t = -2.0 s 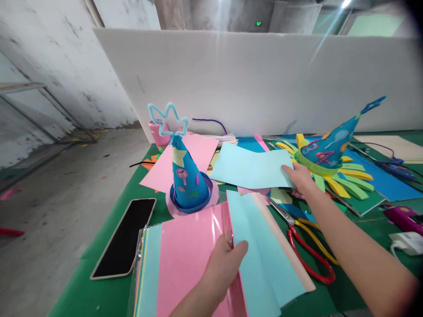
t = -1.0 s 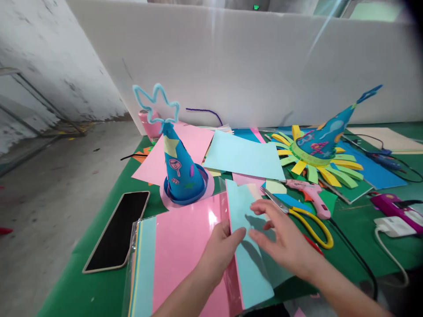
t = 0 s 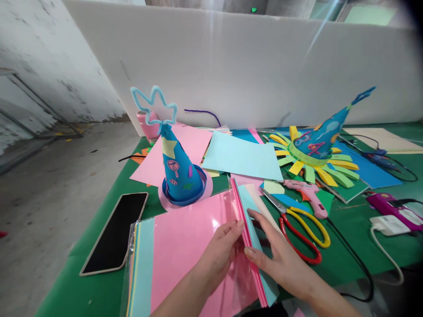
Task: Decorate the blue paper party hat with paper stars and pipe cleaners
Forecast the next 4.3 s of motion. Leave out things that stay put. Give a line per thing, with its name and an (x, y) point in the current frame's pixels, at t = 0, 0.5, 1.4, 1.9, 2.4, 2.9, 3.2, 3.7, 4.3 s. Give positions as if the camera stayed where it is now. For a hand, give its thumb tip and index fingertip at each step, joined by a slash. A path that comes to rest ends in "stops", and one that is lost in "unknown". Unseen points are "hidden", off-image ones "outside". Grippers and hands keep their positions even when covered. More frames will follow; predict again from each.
left hand: (245, 221)/(250, 235) (245, 220)/(252, 234) (247, 222)/(245, 239) (253, 226)/(246, 237) stops

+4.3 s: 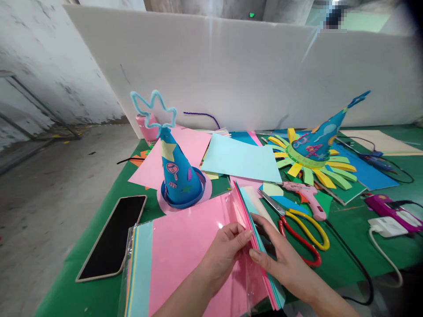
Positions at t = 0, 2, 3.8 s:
large pink paper sheet: (251, 225) hidden (243, 160)
plastic pack of colored paper: (196, 254) (193, 255) (205, 248)
left hand: (253, 229)/(245, 241) (239, 225)/(241, 243) (261, 267)/(262, 245)

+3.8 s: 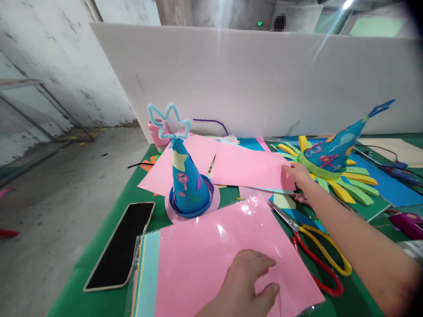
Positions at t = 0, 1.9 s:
large pink paper sheet: (252, 167) (274, 267)
plastic pack of colored paper: (215, 264) (178, 272)
left hand: (276, 291)/(277, 265) (230, 250)/(236, 241)
right hand: (282, 167)/(281, 167) (341, 254)/(304, 244)

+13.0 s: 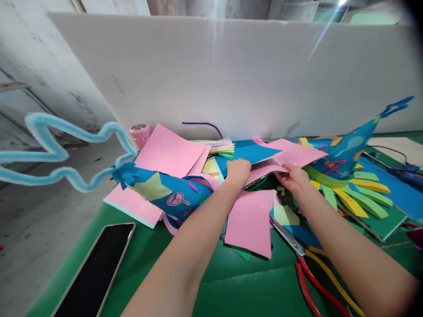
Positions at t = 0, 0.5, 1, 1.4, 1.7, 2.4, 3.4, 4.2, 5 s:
blue party hat with pipe cleaner star and pink brim: (175, 197) (175, 197) (175, 197) (175, 197) (175, 197) (199, 241) (167, 246) (180, 229) (185, 229)
pink paper offcut: (291, 154) (268, 163) hidden hidden hidden hidden hidden hidden hidden
right hand: (286, 159)/(282, 159) (253, 163)/(250, 164) (241, 161)/(238, 161) (256, 185)/(255, 175) (200, 209)/(210, 173) (206, 257)/(208, 210) (253, 253)/(245, 229) (321, 283)/(319, 258) (271, 217)/(263, 205)

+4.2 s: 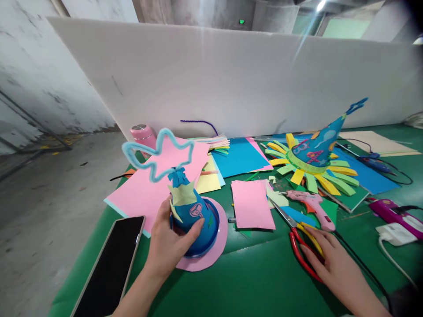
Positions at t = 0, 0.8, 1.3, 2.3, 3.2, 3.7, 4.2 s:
blue party hat with pipe cleaner star and pink brim: (190, 213) (194, 213) (194, 215) (198, 217) stops
small pink paper piece: (252, 204) (250, 193) (233, 186) (229, 187) stops
left hand: (199, 218)/(182, 196) (202, 224)/(175, 196) (200, 226)/(174, 198) (189, 233)/(171, 205) (171, 220)/(168, 204) (168, 213)/(167, 200) (180, 192)/(181, 186)
right hand: (306, 245)/(304, 228) (265, 198)/(258, 190) (240, 206)/(235, 202) (222, 146)/(221, 143) (220, 152)/(220, 149) (222, 153)/(223, 151) (219, 148)/(220, 144)

